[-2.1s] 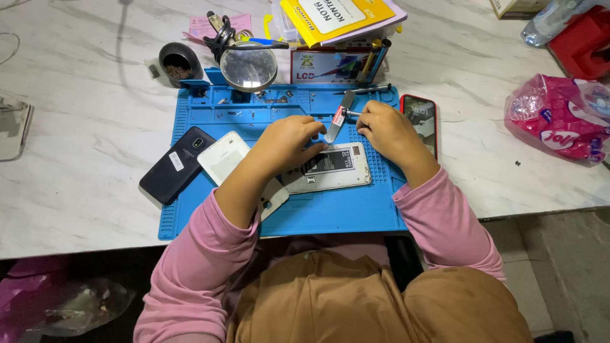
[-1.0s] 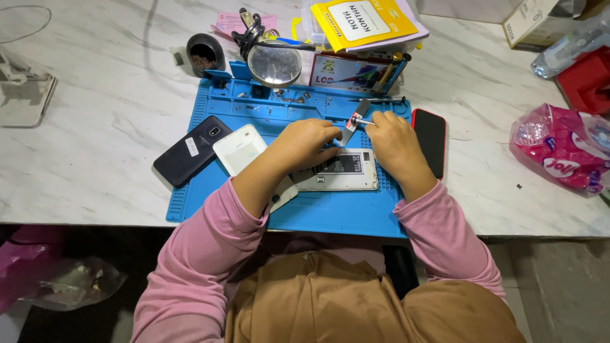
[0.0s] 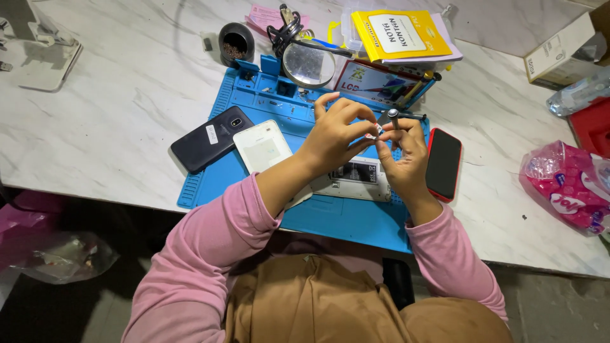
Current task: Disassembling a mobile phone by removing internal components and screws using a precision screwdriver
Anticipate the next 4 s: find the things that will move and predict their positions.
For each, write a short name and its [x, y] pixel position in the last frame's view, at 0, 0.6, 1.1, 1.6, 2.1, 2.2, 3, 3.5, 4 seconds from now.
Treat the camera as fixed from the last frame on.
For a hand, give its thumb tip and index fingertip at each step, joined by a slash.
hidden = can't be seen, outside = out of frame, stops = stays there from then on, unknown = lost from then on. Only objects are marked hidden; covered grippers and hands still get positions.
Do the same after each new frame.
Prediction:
silver precision screwdriver: [387, 121] [391, 121] [418, 129] [408, 141] [409, 140] [410, 139] [403, 133] [413, 124] [406, 124]
left hand: [377, 138]/[372, 133] [381, 135]/[371, 144] [361, 140]/[361, 140] [364, 149]/[369, 137] [367, 148]/[371, 139] [367, 148]/[371, 139] [370, 143]/[373, 136] [356, 206]/[376, 166] [364, 191]/[369, 159]
right hand: [378, 140]/[379, 140] [372, 141]/[375, 139] [402, 136]/[415, 118] [390, 148]/[436, 135] [392, 147]/[437, 132] [392, 147]/[438, 132] [388, 142]/[424, 122] [396, 132]/[430, 110] [393, 133]/[418, 109]

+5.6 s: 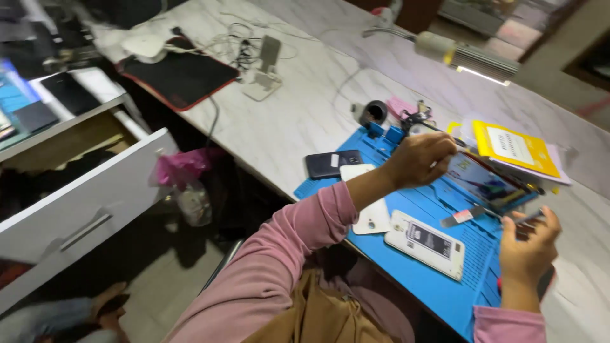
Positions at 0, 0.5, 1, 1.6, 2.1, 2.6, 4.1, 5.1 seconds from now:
silver precision screwdriver: [523, 218] hidden hidden [528, 219] [559, 226] [537, 210] [543, 214] [519, 211]
left hand: [450, 156]/[451, 156] [455, 183]/[461, 173] [457, 184]/[464, 187] [508, 198]/[511, 198] [481, 189]/[477, 188] [458, 237]/[465, 229] [460, 242]/[469, 237] [474, 215]/[480, 209]

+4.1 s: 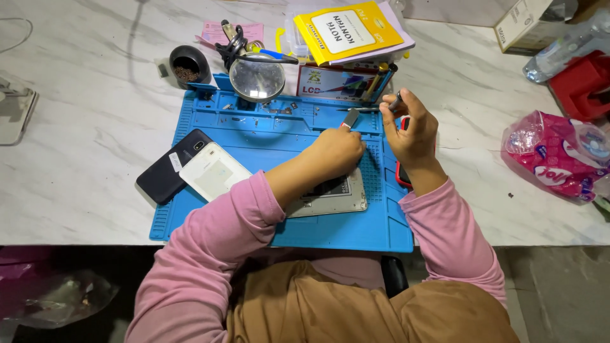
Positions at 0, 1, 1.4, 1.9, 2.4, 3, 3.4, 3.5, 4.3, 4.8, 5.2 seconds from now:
silver precision screwdriver: [395, 104] [373, 116] [378, 115] [380, 116] [375, 116] [375, 117] [370, 120] [370, 121] [368, 124] [371, 142] [375, 159]
left hand: [349, 159]/[354, 149] [341, 137]/[343, 129] [341, 139]/[344, 132] [342, 138]/[343, 131] [342, 140]/[344, 134] [342, 137]/[343, 133] [344, 140]/[345, 133] [344, 141]/[346, 134] [344, 140]/[346, 135] [333, 133]/[335, 133] [337, 158]/[338, 156]
right hand: [384, 107]/[404, 92] [359, 126]/[403, 96] [364, 123]/[408, 97] [367, 123]/[410, 99] [363, 122]/[405, 98] [364, 121]/[399, 104] [359, 119]/[391, 106] [357, 119]/[391, 106] [356, 131]/[396, 104] [359, 151]/[385, 124] [361, 172]/[384, 144]

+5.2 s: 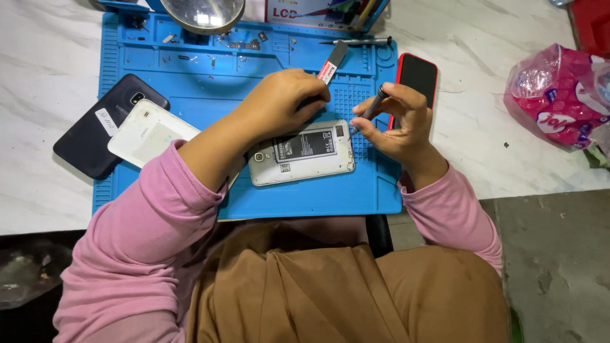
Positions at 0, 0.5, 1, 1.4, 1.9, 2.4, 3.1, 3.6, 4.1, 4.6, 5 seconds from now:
silver precision screwdriver: [372, 108] [359, 111] [355, 115] [389, 78] [388, 71] [364, 86] [375, 87] [366, 90] [367, 89] [373, 87] [375, 91]
white phone with exposed battery: [301, 153] [301, 153] [301, 153] [301, 153] [301, 153] [301, 153] [306, 174] stops
left hand: [322, 104]/[323, 102] [282, 63]/[279, 64] [257, 63]/[262, 65] [261, 71]/[269, 71] [272, 77]/[273, 81] [301, 113]/[300, 113] [308, 141]/[312, 144] [254, 62]/[253, 63] [256, 72]/[263, 74] [257, 68]/[265, 73] [254, 71]/[264, 78]
right hand: [353, 122]/[385, 88] [346, 125]/[371, 93] [350, 128]/[364, 100] [376, 85]/[413, 57] [377, 75]/[413, 50] [354, 95]/[379, 62] [363, 90]/[389, 56] [358, 93]/[380, 61] [355, 95]/[377, 62] [358, 97]/[386, 64] [357, 100]/[389, 70]

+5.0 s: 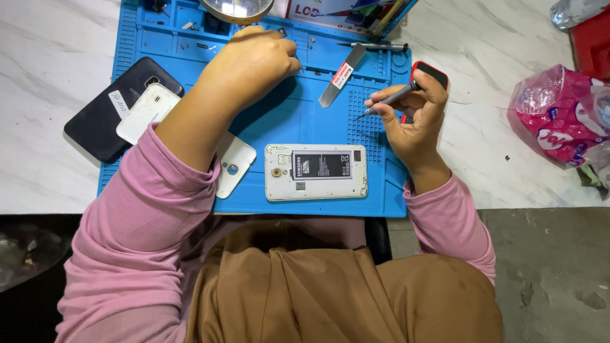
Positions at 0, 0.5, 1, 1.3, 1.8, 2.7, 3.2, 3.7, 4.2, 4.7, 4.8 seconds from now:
silver precision screwdriver: [394, 97] [391, 98] [388, 85] [387, 68] [402, 85] [401, 85] [389, 83] [407, 67] [426, 42] [405, 60] [389, 75]
white phone with exposed battery: [315, 172] [315, 172] [315, 172] [315, 172] [315, 172] [315, 172] [315, 172] [315, 172] [328, 173] [302, 135] [299, 136]
left hand: [269, 69]/[278, 76] [280, 72]/[281, 81] [304, 78]/[309, 73] [334, 85]/[333, 63] [344, 92]/[346, 72] [344, 96]/[346, 78] [346, 101]/[349, 88] [356, 110]/[357, 90] [316, 199]/[358, 145] [288, 165]/[314, 103] [296, 159]/[311, 96]
right hand: [375, 105]/[411, 78] [372, 105]/[408, 77] [375, 88]/[414, 63] [369, 75]/[435, 41] [381, 95]/[451, 71] [383, 95]/[445, 65] [373, 91]/[426, 57] [390, 72]/[446, 37] [410, 46]/[473, 15] [388, 66]/[440, 28] [375, 78]/[423, 40]

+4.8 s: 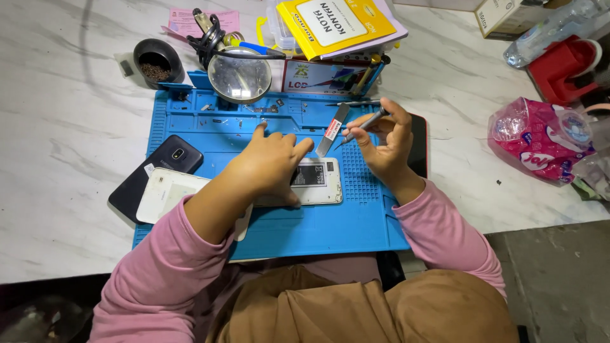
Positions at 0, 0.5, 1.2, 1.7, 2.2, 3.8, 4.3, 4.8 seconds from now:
silver precision screwdriver: [364, 127] [345, 151] [339, 156] [336, 162] [330, 167] hidden hidden [335, 158]
left hand: [298, 203]/[305, 150] [275, 124]/[277, 117] [275, 132]/[279, 126] [275, 129]/[280, 126] [282, 130]/[285, 133] [313, 109]/[316, 108] [321, 103]/[322, 105] [279, 138]/[286, 137]
right hand: [353, 130]/[384, 99] [335, 159]/[350, 133] [331, 162]/[338, 142] [332, 169]/[340, 151] [333, 168]/[335, 154] unknown

